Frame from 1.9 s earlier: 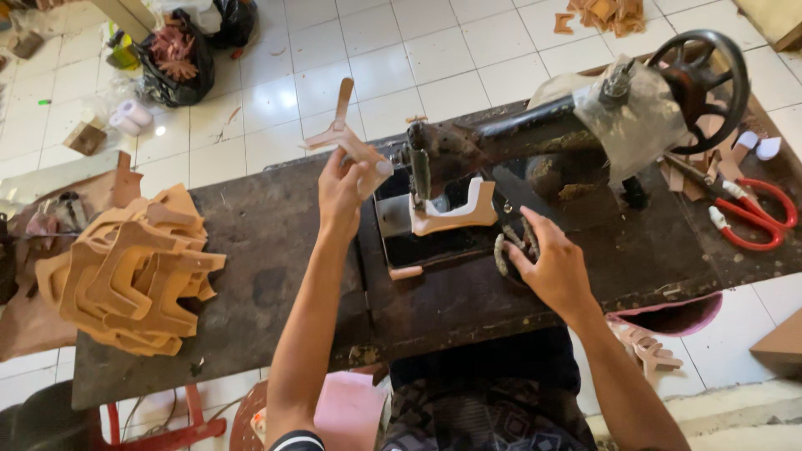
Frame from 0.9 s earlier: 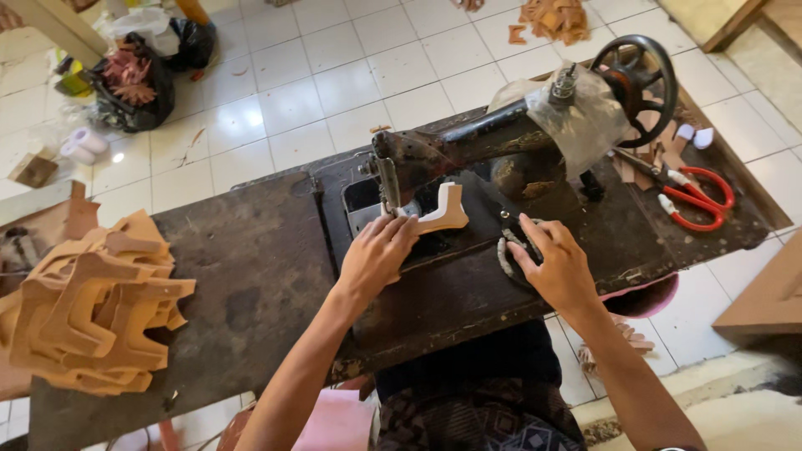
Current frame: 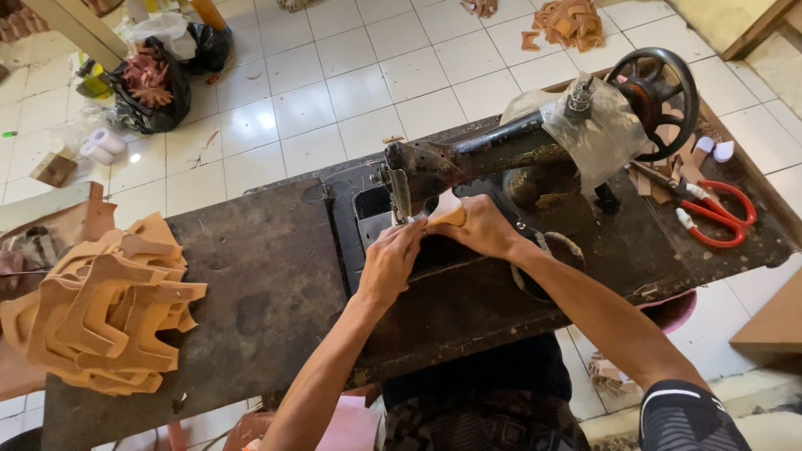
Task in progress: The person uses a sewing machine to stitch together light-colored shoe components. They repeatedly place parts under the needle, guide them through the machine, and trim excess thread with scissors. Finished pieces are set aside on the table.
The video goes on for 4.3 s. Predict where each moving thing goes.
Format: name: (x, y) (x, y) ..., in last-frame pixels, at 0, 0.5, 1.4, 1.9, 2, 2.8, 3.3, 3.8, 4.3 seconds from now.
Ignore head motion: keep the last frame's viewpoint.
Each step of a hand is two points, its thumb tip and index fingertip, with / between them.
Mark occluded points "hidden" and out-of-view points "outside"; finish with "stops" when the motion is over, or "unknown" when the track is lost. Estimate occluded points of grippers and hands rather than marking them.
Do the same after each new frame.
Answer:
white and tan U-shaped shoe piece: (444, 213) (442, 214) (442, 222) (434, 235) (437, 235) (439, 243) (438, 244) (432, 260) (429, 257)
left hand: (418, 238)/(421, 217) (416, 234)/(418, 216) (431, 230)/(428, 218) (439, 254)/(437, 232) (440, 257)/(438, 235) (435, 269)/(434, 243) (435, 272)/(436, 247) (420, 273)/(417, 257) (413, 271)/(414, 255)
right hand: (429, 229)/(432, 214) (430, 228)/(437, 215) (430, 233)/(437, 216) (447, 232)/(443, 218) (459, 208)/(449, 196) (437, 198)/(431, 197) (441, 210)/(436, 208) (434, 212)/(431, 213) (431, 209)/(422, 204)

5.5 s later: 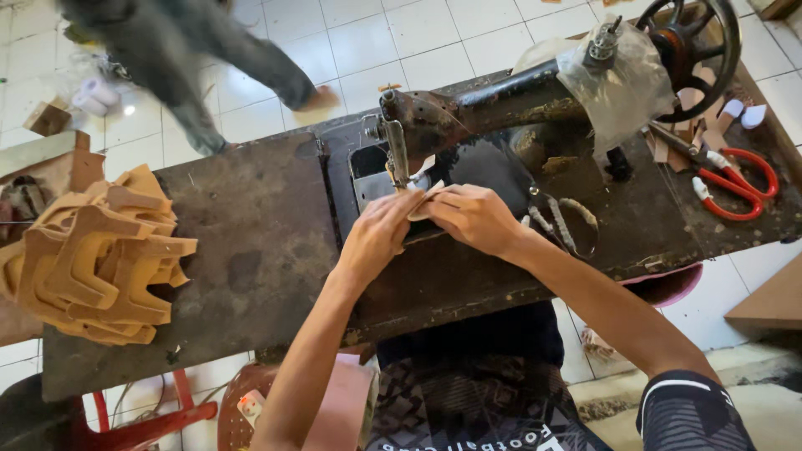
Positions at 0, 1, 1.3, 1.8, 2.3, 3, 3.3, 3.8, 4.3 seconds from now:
white and tan U-shaped shoe piece: (424, 198) (421, 211) (421, 207) (418, 204) (421, 207) (423, 204) (424, 201) (421, 202) (431, 175)
left hand: (405, 219)/(413, 196) (416, 240)/(417, 226) (413, 243)/(425, 219) (415, 236)/(423, 215) (415, 243)/(423, 218) (408, 239)/(422, 214) (403, 230)/(420, 207) (397, 227)/(405, 211) (408, 211)/(400, 203)
right hand: (433, 219)/(430, 210) (450, 236)/(447, 224) (449, 231)/(443, 222) (450, 225)/(445, 216) (450, 228)/(446, 220) (449, 226)/(443, 216) (447, 224)/(439, 213) (439, 231)/(430, 219) (434, 237)/(419, 224)

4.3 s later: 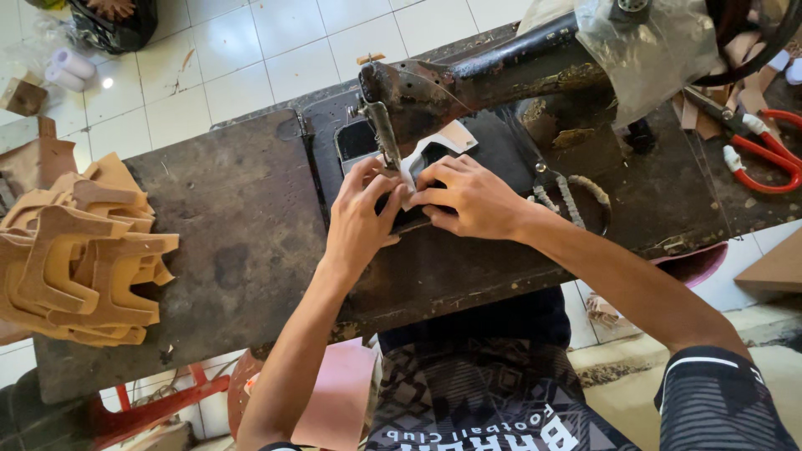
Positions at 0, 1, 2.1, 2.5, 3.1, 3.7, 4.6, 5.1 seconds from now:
white and tan U-shaped shoe piece: (426, 150) (425, 146) (424, 149) (428, 159) (404, 159) stops
left hand: (403, 190)/(394, 182) (393, 183)/(378, 157) (396, 184)/(379, 156) (378, 198)/(356, 174) (557, 194)/(529, 179) outside outside outside
right hand: (432, 217)/(416, 204) (427, 216)/(405, 202) (423, 229)/(412, 191) (398, 257)/(387, 206) (575, 180)/(550, 154) outside outside outside

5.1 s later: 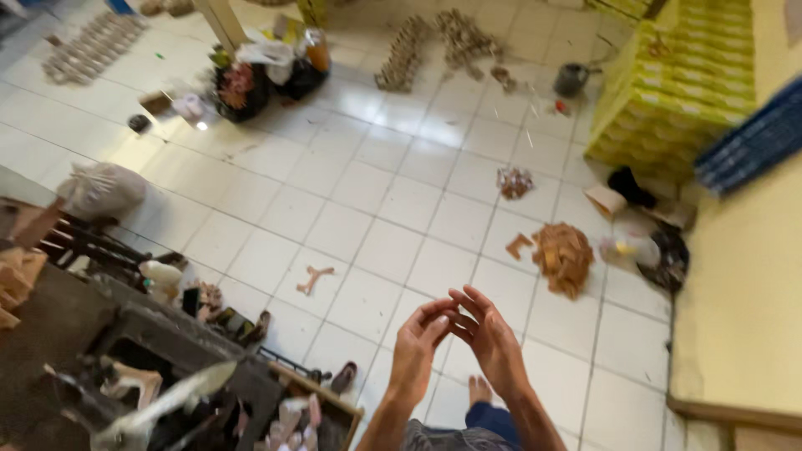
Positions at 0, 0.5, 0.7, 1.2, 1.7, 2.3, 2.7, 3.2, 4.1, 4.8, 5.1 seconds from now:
left hand: (442, 316)/(448, 300) (368, 175)/(366, 167) (342, 104)/(342, 99) outside outside outside outside outside outside (231, 31)/(239, 54) (287, 65)/(291, 90)
right hand: (495, 312)/(466, 287) (380, 142)/(365, 145) (353, 75)/(343, 80) outside outside outside outside outside outside unknown

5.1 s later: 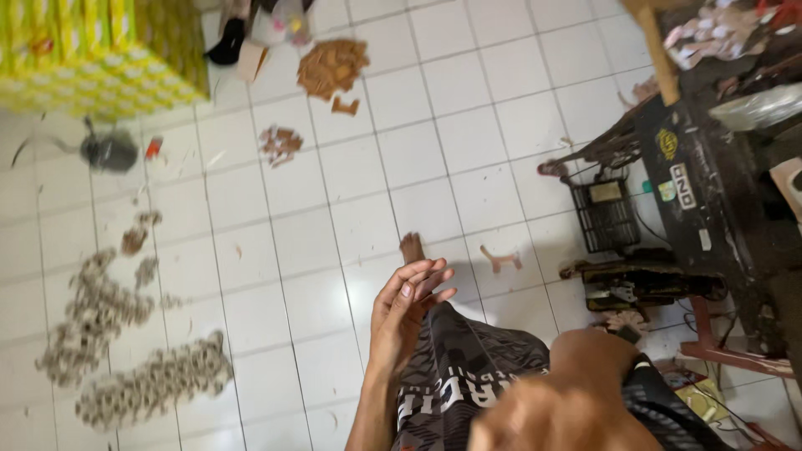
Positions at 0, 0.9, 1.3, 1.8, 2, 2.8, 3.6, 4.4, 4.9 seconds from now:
left hand: (407, 286)/(428, 267) outside outside outside outside outside outside (782, 209)/(776, 229) (795, 203)/(784, 223)

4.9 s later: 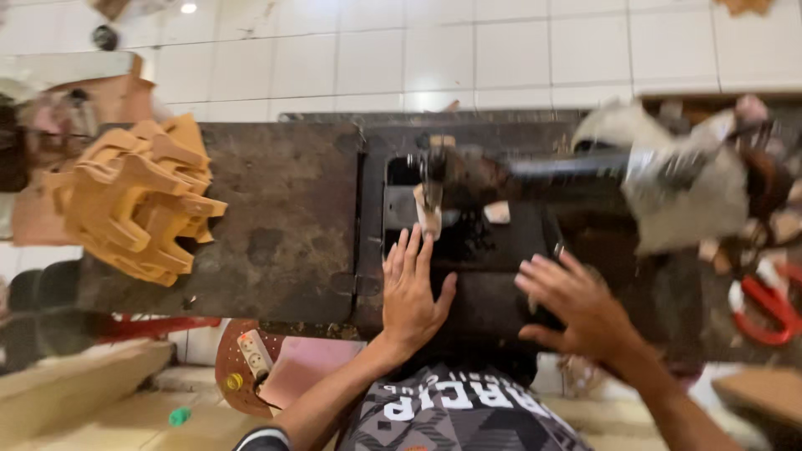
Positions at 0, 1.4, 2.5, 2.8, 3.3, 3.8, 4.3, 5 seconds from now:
white and tan U-shaped shoe piece: (432, 215) (460, 194) (435, 208) (432, 209) (427, 206) (414, 219) (402, 207) (374, 162)
left hand: (448, 275)/(424, 237) (427, 214)/(425, 181) (423, 215)/(423, 182) (422, 215)/(423, 183) (418, 211)/(418, 189) (433, 237)/(420, 228) (430, 223)/(414, 202) (420, 207)/(407, 196)
right hand: (520, 330)/(517, 276) (447, 244)/(446, 230) (462, 200)/(469, 203) (469, 195)/(478, 209) (464, 207)/(456, 189) (463, 208)/(467, 215) (458, 207)/(457, 205) (735, 193)/(743, 186)

